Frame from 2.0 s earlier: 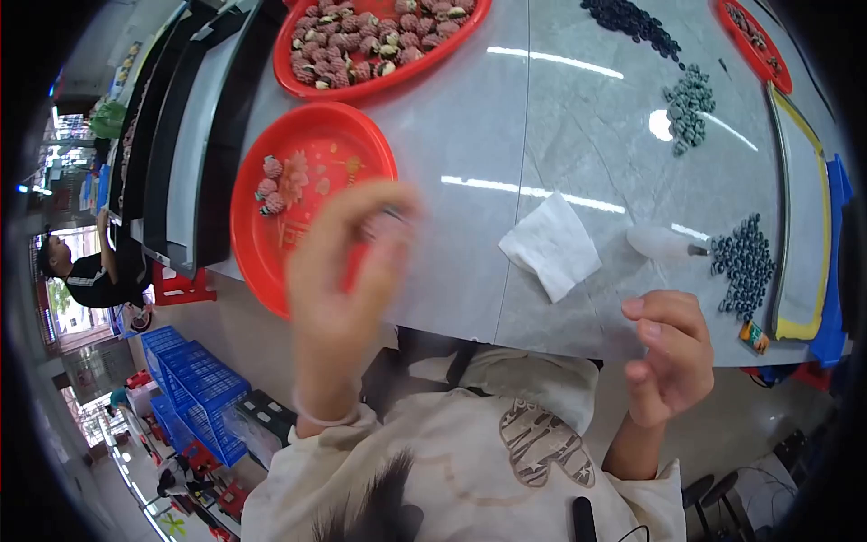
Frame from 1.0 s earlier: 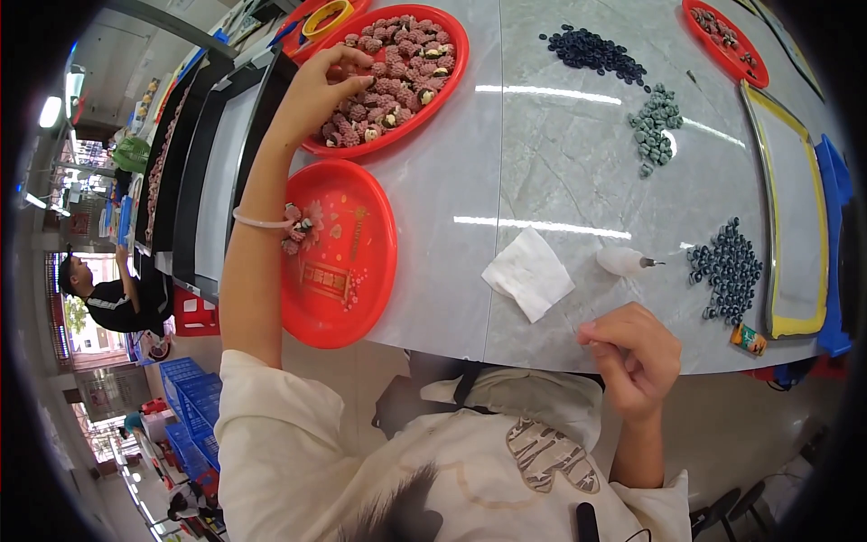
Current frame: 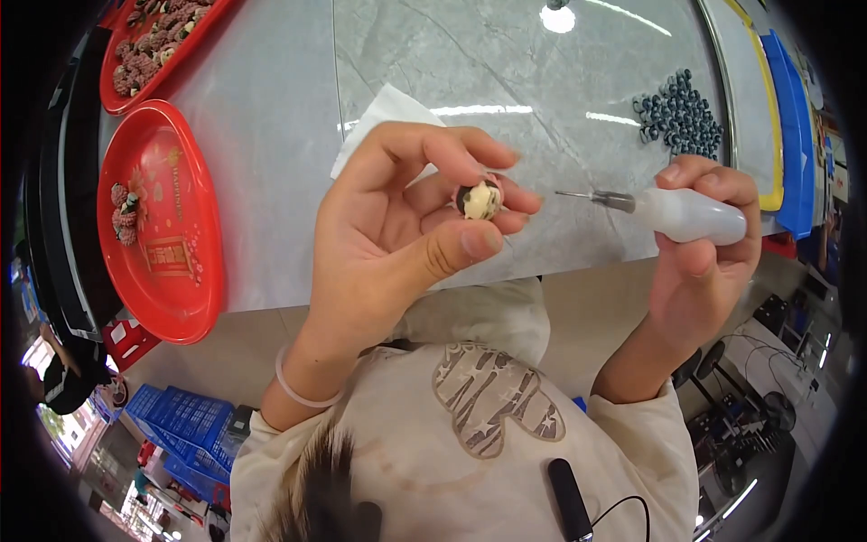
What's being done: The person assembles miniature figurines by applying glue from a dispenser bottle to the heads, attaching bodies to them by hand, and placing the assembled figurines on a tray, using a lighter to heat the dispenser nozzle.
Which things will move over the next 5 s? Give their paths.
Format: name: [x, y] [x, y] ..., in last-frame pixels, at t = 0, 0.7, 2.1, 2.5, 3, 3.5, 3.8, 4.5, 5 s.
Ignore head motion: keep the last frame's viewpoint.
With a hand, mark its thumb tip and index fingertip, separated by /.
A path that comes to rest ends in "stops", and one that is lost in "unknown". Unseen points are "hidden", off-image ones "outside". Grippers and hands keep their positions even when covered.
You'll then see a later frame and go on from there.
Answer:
glue bottle with needle nozzle: [684, 215] [685, 199] [643, 129] [598, 128] stops
pink-haired figurine head: [478, 199] [492, 204] [503, 206] [501, 214] [507, 213] [508, 225] [518, 224] [519, 235] [521, 243]
grey-blue figurine body: hidden hidden hidden hidden hidden [658, 191] [636, 230] [558, 247] [559, 250]
left hand: [490, 223]/[483, 161] [464, 195]/[495, 155] [475, 193]/[494, 171] [471, 199]/[487, 181] [492, 198]/[499, 181] [496, 213]/[496, 193] [507, 215]/[504, 188] [523, 259]/[508, 180] [516, 288]/[499, 207]
right hand: [704, 262]/[695, 158] [772, 220]/[704, 132] [639, 162]/[698, 135] [658, 167]/[679, 132] [674, 199]/[679, 179] [662, 204]/[670, 184] [630, 252]/[653, 216] [548, 281]/[586, 232] [535, 292]/[581, 249]

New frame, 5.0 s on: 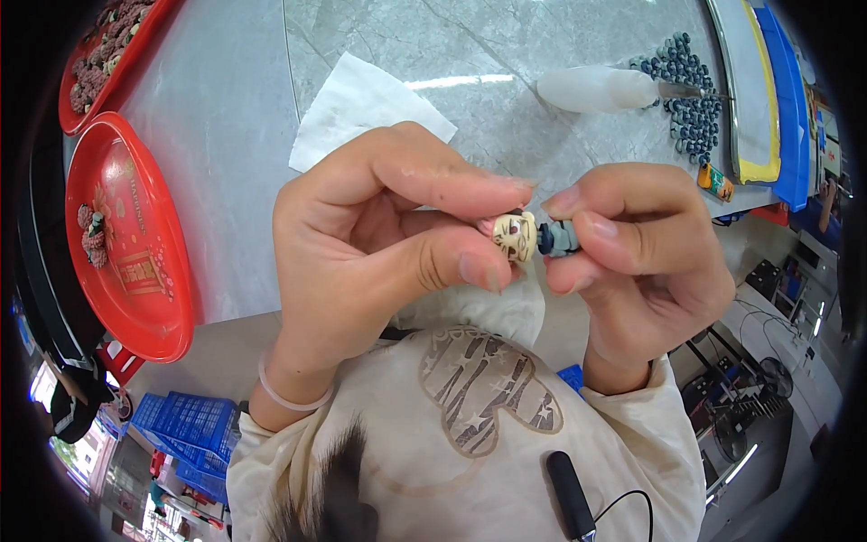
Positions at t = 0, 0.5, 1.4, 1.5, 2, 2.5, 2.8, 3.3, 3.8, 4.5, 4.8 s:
glue bottle with needle nozzle: [600, 89] [600, 89] [600, 89] [600, 89] [600, 89] [600, 89] [600, 89] [636, 113] [719, 198] [716, 257] [714, 273]
pink-haired figurine head: [512, 234] [512, 236] [529, 239] [528, 232] [174, 250] hidden hidden hidden hidden hidden hidden
grey-blue figurine body: [558, 238] [547, 237] [562, 238] [561, 229] [193, 222] hidden hidden hidden hidden hidden hidden
pink-haired figurine head: hidden hidden hidden hidden hidden hidden hidden [225, 167] [432, 179] [457, 201] hidden
left hand: [509, 294]/[483, 189] [509, 281]/[489, 200] [524, 286]/[507, 208] [527, 278]/[509, 204] [237, 246]/[182, 167] outside unknown
right hand: [531, 290]/[586, 237] [525, 293]/[571, 242] [538, 300]/[585, 240] [546, 290]/[581, 232] [576, 326]/[584, 223] [611, 203]/[621, 183] [664, 164]/[676, 138] [586, 144]/[593, 67] [721, 249]/[714, 117] [698, 365]/[736, 179] [694, 363]/[756, 201]

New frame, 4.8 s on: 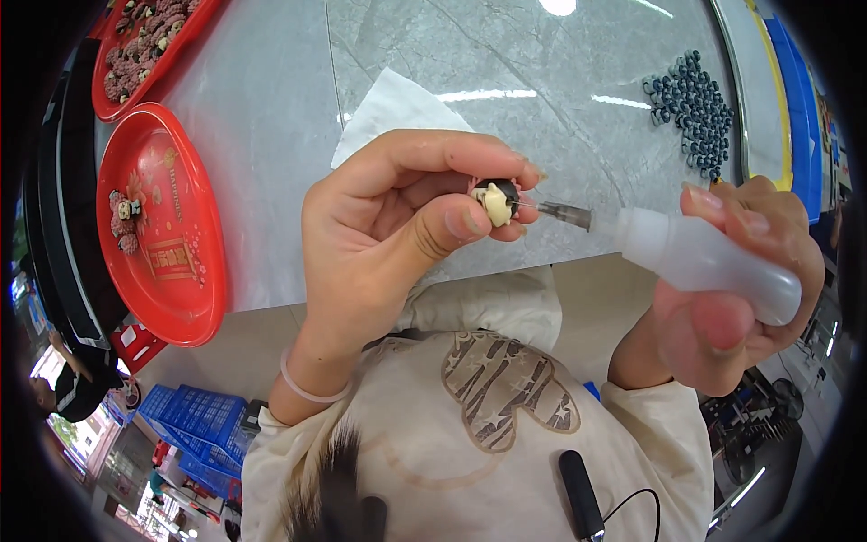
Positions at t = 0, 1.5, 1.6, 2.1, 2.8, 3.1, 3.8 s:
glue bottle with needle nozzle: [704, 259] [574, 76] stops
grey-blue figurine body: hidden [639, 124] [644, 146] [569, 221] [543, 224] [537, 211] hidden
right hand: [696, 350]/[750, 204] [647, 138]/[658, 123] [643, 166]/[653, 148] [588, 236]/[584, 191] [530, 260]/[572, 222] [523, 241]/[560, 209] [607, 250]/[603, 195]

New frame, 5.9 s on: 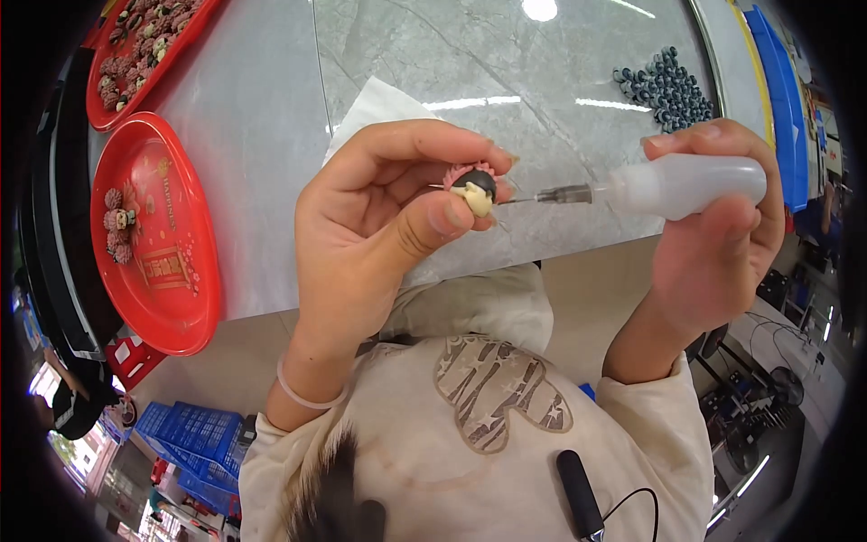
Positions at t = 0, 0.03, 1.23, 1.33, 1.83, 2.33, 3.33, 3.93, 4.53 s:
glue bottle with needle nozzle: [680, 186] [678, 184] [688, 127] [628, 107] [562, 92] stops
pink-haired figurine head: [471, 190] [471, 190] [486, 203] [483, 208] [502, 220] [504, 222] [507, 221] [500, 229] [493, 214]
grey-blue figurine body: hidden hidden hidden hidden hidden [655, 126] [547, 222] [531, 230] [517, 215]
left hand: [471, 202]/[459, 139] [471, 203]/[461, 140] [490, 217]/[478, 160] [483, 225]/[475, 170] [495, 235]/[493, 186] [502, 237]/[503, 191] [515, 250]/[493, 179] [506, 269]/[485, 192] [504, 247]/[487, 186]
right hand: [752, 221]/[686, 120] [751, 219]/[684, 119] [715, 177]/[706, 127] [650, 143]/[671, 94] [640, 116]/[653, 82] [650, 135]/[673, 109] [548, 255]/[567, 207] [519, 242]/[559, 221] [511, 232]/[543, 218]

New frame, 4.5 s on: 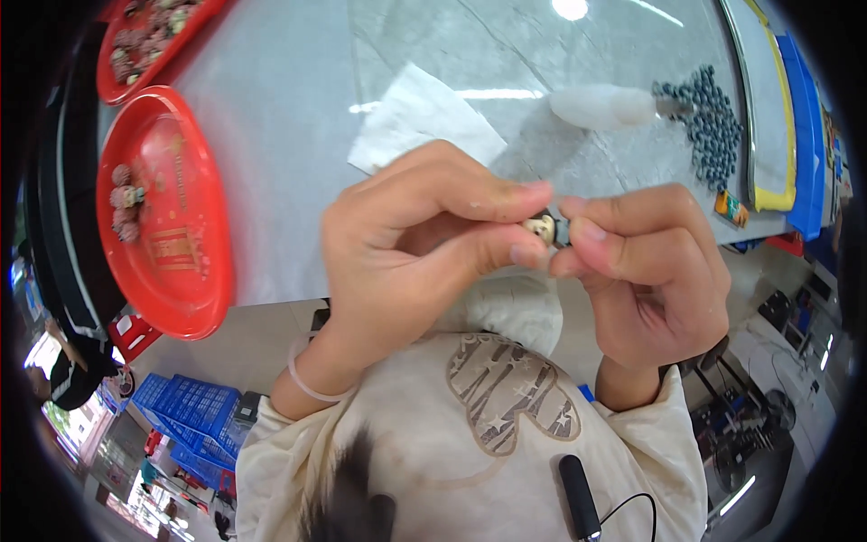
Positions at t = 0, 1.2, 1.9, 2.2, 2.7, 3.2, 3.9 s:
glue bottle with needle nozzle: [606, 106] [606, 106] [609, 116] [623, 144] [719, 234] [732, 226] [723, 280]
pink-haired figurine head: hidden hidden hidden [451, 229] [511, 204] [536, 213] [537, 221]
left hand: [547, 263]/[536, 200] [188, 20]/outside [131, 147]/[108, 126] [483, 268]/[473, 220] [514, 227]/[521, 162] [541, 232]/[530, 166] [543, 246]/[531, 173]
right hand: [554, 249]/[589, 240] [593, 216]/[589, 196] [644, 157]/[664, 109] [589, 147]/[612, 76] [679, 287]/[719, 158] [782, 277]/[732, 150] [719, 371]/[759, 233]

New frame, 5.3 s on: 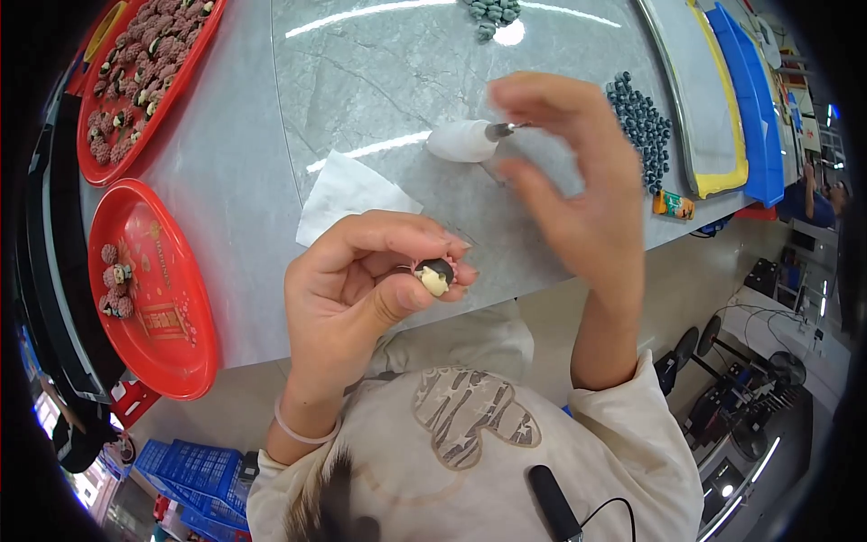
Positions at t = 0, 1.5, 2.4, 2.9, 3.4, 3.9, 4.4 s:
pink-haired figurine head: [435, 275] [444, 278] [453, 273] [265, 276] hidden hidden hidden
grey-blue figurine body: hidden [500, 272] [472, 269] [286, 274] hidden hidden hidden
left hand: [424, 293]/[433, 244] [449, 303]/[433, 233] [465, 298]/[445, 252] [295, 304]/[267, 239] [161, 271]/[131, 232] [143, 27]/[155, 4] [125, 65]/[120, 57]
right hand: [514, 153]/[527, 94] [506, 301]/[521, 235] [468, 283]/[493, 265] [533, 321]/[520, 251] [522, 250]/[515, 230] [533, 232]/[519, 221] [529, 225]/[516, 216]

